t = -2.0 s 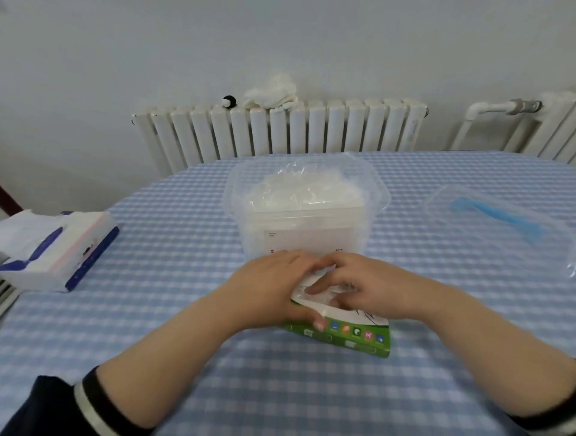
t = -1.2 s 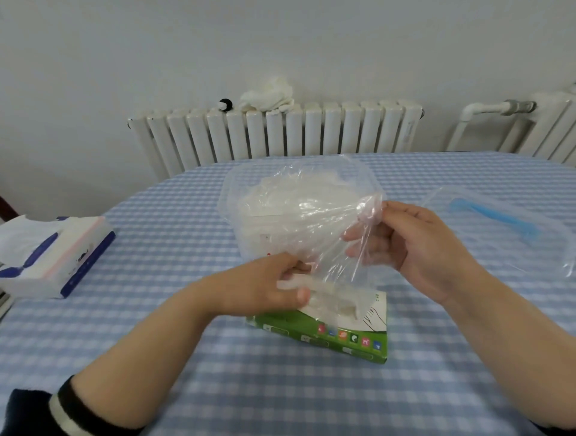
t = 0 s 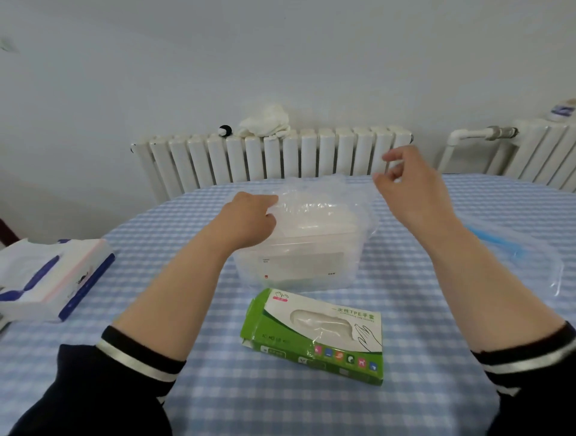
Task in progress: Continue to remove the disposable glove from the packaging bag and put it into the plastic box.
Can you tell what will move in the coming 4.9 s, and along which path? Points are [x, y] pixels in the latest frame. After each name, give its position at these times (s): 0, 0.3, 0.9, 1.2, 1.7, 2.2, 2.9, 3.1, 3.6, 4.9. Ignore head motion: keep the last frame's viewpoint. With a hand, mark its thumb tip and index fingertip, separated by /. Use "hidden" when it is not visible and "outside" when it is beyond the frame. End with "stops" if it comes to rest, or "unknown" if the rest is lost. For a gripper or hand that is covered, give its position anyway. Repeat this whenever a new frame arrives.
clear disposable glove: [320, 202] [290, 211] [288, 217] [295, 213] hidden hidden hidden hidden hidden hidden
clear disposable glove: hidden hidden hidden hidden hidden [311, 323] [333, 276] [347, 282] [348, 250] [290, 223]
left hand: [268, 213]/[276, 197] [263, 224]/[273, 212] [253, 231]/[253, 222] [267, 230]/[264, 214] [244, 171]/[243, 184] [309, 342]/[319, 286] [305, 352]/[311, 302] [321, 315]/[318, 276] [314, 192]/[309, 169] [267, 233]/[262, 232]
right hand: [375, 173]/[381, 160] [297, 233]/[291, 205] [313, 233]/[305, 216] [348, 206]/[319, 218] [323, 253]/[313, 246] [311, 324]/[285, 314] [346, 233]/[340, 247] [346, 237]/[335, 251] [341, 240]/[315, 268] [306, 239]/[310, 239]

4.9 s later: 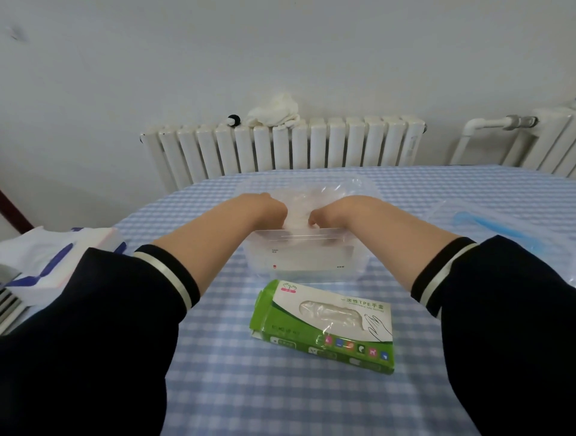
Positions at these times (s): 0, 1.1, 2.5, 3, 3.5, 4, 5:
clear disposable glove: [329, 315] [324, 315] [335, 203] [321, 201] [317, 202] hidden hidden
clear disposable glove: hidden hidden hidden hidden hidden [321, 313] [361, 255]
left hand: [277, 224]/[271, 223] [329, 349]/[325, 283] [298, 155]/[309, 147] [291, 205]/[281, 197] [273, 196]/[272, 185] [318, 261]/[323, 252] [321, 276]/[327, 292]
right hand: [316, 230]/[320, 231] [323, 319]/[303, 316] [382, 210]/[346, 233] [377, 218]/[358, 230] [352, 265]/[342, 276] [328, 316]/[300, 307] [381, 212]/[377, 229]

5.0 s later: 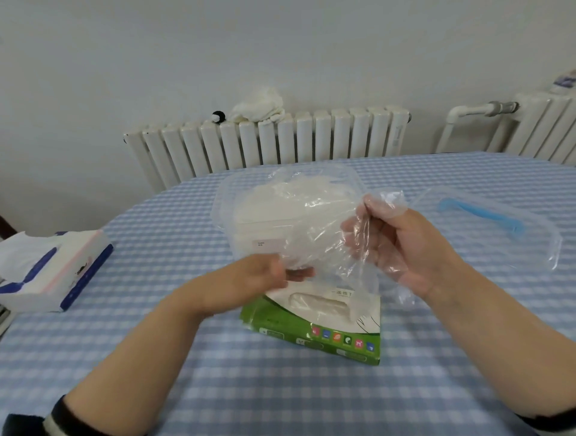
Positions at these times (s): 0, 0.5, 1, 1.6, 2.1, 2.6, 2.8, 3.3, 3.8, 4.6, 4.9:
clear disposable glove: [344, 243] [340, 209] [298, 192] [285, 190] [290, 191] hidden hidden hidden hidden hidden hidden
clear disposable glove: hidden hidden hidden [313, 303] [313, 303] [303, 302] [305, 299] [316, 295] [311, 274] [385, 200] [355, 247]
left hand: [305, 265]/[314, 281] [306, 177]/[321, 175] [263, 169]/[269, 172] [235, 165]/[248, 180] [258, 186]/[247, 168] [272, 213]/[277, 216] [326, 281]/[316, 261] [310, 324]/[316, 261] [311, 322]/[315, 277] [299, 223]/[317, 225] [362, 182]/[360, 141]
right hand: [362, 199]/[357, 216] [386, 182]/[357, 209] [416, 173]/[374, 197] [316, 292]/[308, 290] [316, 307]/[298, 297] [307, 306]/[302, 310] [307, 302]/[303, 303] [315, 272]/[317, 277] [308, 291]/[307, 263] [396, 166]/[379, 185] [355, 203]/[335, 222]

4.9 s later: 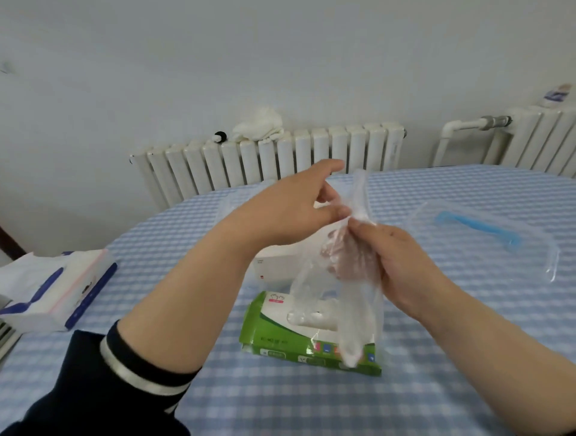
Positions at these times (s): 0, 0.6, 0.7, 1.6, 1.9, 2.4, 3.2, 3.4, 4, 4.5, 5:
clear disposable glove: [347, 265] [306, 205] [304, 214] [275, 223] [287, 207] [276, 217] [286, 215] [286, 215] hidden hidden hidden
clear disposable glove: hidden [318, 315] [318, 315] [318, 315] [318, 315] [318, 315] [318, 315] [318, 315] [318, 315] [314, 311] [319, 264]
left hand: [354, 201]/[351, 162] [247, 185]/[275, 179] [248, 192]/[267, 184] [259, 220]/[251, 216] [271, 226]/[246, 205] [263, 242]/[252, 211] [252, 243]/[253, 219] [258, 225]/[257, 208] [307, 332]/[317, 275] [306, 346]/[312, 291] [305, 346]/[304, 305]
right hand: [348, 221]/[329, 240] [409, 197]/[371, 214] [389, 200]/[357, 228] [269, 214]/[266, 209] [320, 186]/[321, 178] [300, 239]/[296, 202] [306, 223]/[315, 203] [319, 195]/[324, 178] [311, 322]/[295, 288] [311, 291]/[323, 295] [356, 197]/[337, 216]

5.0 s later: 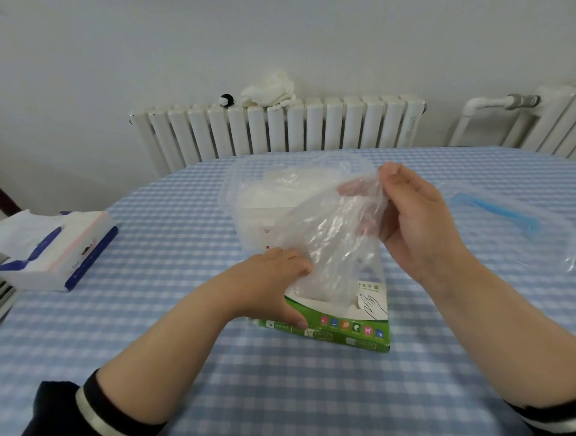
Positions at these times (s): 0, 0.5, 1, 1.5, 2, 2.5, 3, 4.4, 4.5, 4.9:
clear disposable glove: [333, 238] [334, 236] [352, 228] [353, 197] [325, 186] [320, 187] [323, 186] [296, 194] [297, 195] [300, 185]
left hand: [311, 320]/[311, 280] [277, 195]/[336, 222] [330, 199]/[334, 165] [318, 148]/[351, 150] [302, 133]/[324, 122] [281, 163]/[292, 163] [294, 205]/[291, 186] [260, 206]/[252, 206] [260, 205]/[254, 206] [249, 180]/[247, 185]
right hand: [381, 166]/[358, 187] [354, 200]/[353, 195] [359, 208]/[356, 170] [387, 175]/[394, 151] [410, 159]/[419, 143] [394, 167]/[399, 151] [379, 178]/[384, 164] [327, 215]/[333, 214] [324, 215]/[337, 211] [337, 169]/[337, 174]

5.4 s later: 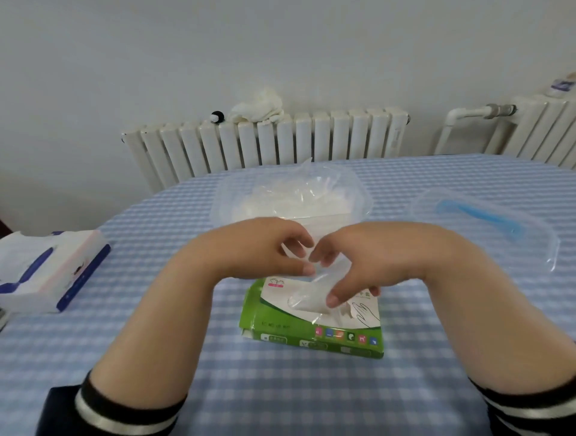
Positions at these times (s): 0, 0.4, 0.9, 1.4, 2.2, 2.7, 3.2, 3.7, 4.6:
clear disposable glove: [322, 289] [321, 275] [332, 206] [302, 202] [283, 198] [298, 196] [298, 196] [298, 196] hidden
clear disposable glove: hidden hidden [319, 303] [319, 303] [319, 303] [319, 303] [319, 303] [319, 303] [333, 247]
left hand: [316, 272]/[318, 250] [322, 311]/[329, 270] [321, 209]/[317, 187] [248, 175]/[246, 176] [250, 194]/[252, 204] [256, 207]/[257, 205] [234, 174]/[248, 200] [260, 177]/[267, 184] [316, 326]/[313, 273]
right hand: [324, 300]/[311, 263] [313, 231]/[324, 248] [349, 186]/[363, 197] [348, 176]/[362, 164] [302, 199]/[321, 203] [343, 183]/[335, 179] [356, 183]/[352, 173] [318, 294]/[314, 269] [356, 180]/[354, 199]

